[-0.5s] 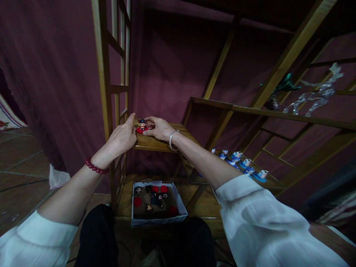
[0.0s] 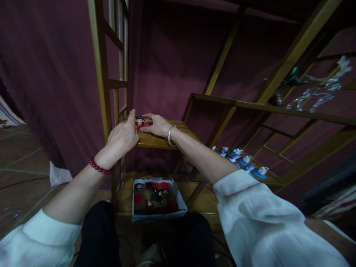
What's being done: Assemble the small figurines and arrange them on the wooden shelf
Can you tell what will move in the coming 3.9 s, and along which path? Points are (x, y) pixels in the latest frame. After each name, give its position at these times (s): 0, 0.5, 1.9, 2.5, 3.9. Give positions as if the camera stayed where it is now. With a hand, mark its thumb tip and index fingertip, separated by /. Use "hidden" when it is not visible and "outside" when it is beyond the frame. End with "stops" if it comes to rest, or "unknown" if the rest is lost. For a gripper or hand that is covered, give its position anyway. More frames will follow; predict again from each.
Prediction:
left hand: (135, 128)/(133, 110) (136, 136)/(143, 126) (152, 198)/(155, 197) (153, 194)/(155, 193) (151, 193)/(154, 192)
right hand: (139, 130)/(139, 119) (146, 128)/(145, 118) (162, 199)/(158, 197) (162, 201)/(158, 194) (159, 197)/(156, 194)

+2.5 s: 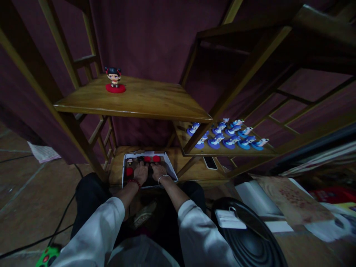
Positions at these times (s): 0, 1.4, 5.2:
right hand: (154, 174)/(151, 168) (151, 171)/(148, 168) (143, 160)/(140, 157)

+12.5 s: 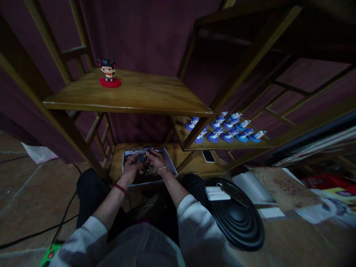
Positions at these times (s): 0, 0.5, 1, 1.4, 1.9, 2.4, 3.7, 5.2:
right hand: (147, 153)/(147, 151) (145, 153)/(147, 151) (146, 154)/(147, 152) (146, 154)/(147, 152) (146, 155)/(147, 153) (148, 157)/(148, 153) (149, 160)/(148, 156) (151, 159)/(151, 155)

